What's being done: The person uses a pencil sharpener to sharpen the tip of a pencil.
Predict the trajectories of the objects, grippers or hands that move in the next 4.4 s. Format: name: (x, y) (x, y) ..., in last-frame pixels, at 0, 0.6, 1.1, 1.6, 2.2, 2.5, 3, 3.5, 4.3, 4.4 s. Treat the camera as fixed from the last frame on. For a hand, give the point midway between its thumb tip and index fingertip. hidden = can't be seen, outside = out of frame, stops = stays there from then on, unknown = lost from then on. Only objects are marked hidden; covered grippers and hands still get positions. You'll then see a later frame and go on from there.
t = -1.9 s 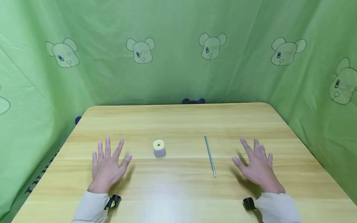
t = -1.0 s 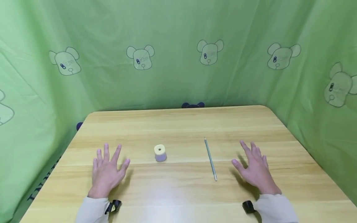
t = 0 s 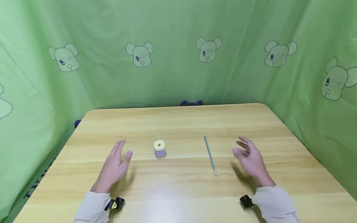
left hand: (137, 144) (146, 149) (154, 146) (164, 140) (169, 141) (170, 145) stops
right hand: (244, 141) (234, 145) (228, 144) (220, 144) (216, 147) (215, 150) (217, 154) (218, 154) (215, 150) (216, 152)

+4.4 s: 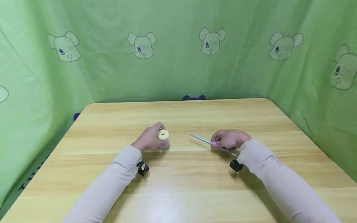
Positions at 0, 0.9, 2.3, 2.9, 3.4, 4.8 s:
purple and yellow pencil sharpener: (163, 139) (165, 134) (172, 131) (173, 127) (170, 126) (168, 134)
blue pencil: (213, 144) (205, 135) (199, 131) (200, 125) (198, 126) (197, 133)
left hand: (175, 138) (176, 134) (185, 132) (185, 128) (184, 128) (182, 135)
right hand: (221, 145) (216, 134) (212, 133) (213, 125) (214, 125) (213, 133)

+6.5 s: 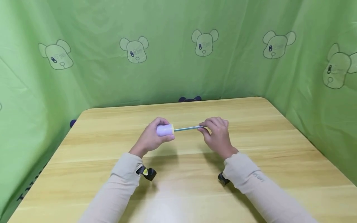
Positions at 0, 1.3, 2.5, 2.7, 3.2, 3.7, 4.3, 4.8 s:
purple and yellow pencil sharpener: (165, 130) (165, 130) (163, 126) (165, 126) (167, 126) (165, 124) stops
left hand: (180, 131) (181, 131) (180, 128) (182, 128) (185, 128) (183, 125) stops
right hand: (206, 128) (206, 128) (204, 122) (207, 121) (206, 125) (203, 123) (207, 118) (207, 119)

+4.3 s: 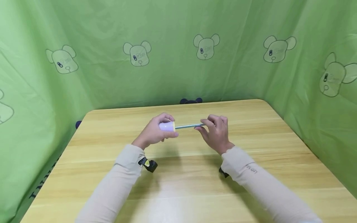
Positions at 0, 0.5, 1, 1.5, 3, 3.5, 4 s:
right hand: (208, 124) (207, 124) (204, 128) (207, 129) (203, 129) (205, 130) (203, 118)

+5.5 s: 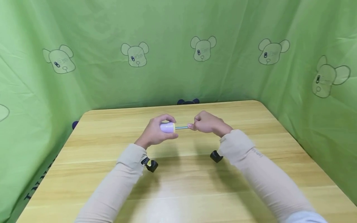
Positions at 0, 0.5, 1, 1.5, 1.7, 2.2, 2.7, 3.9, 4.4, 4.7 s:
right hand: (202, 126) (200, 123) (201, 124) (201, 124) (201, 126) (202, 130) (201, 119) (207, 128) (203, 129) (203, 129)

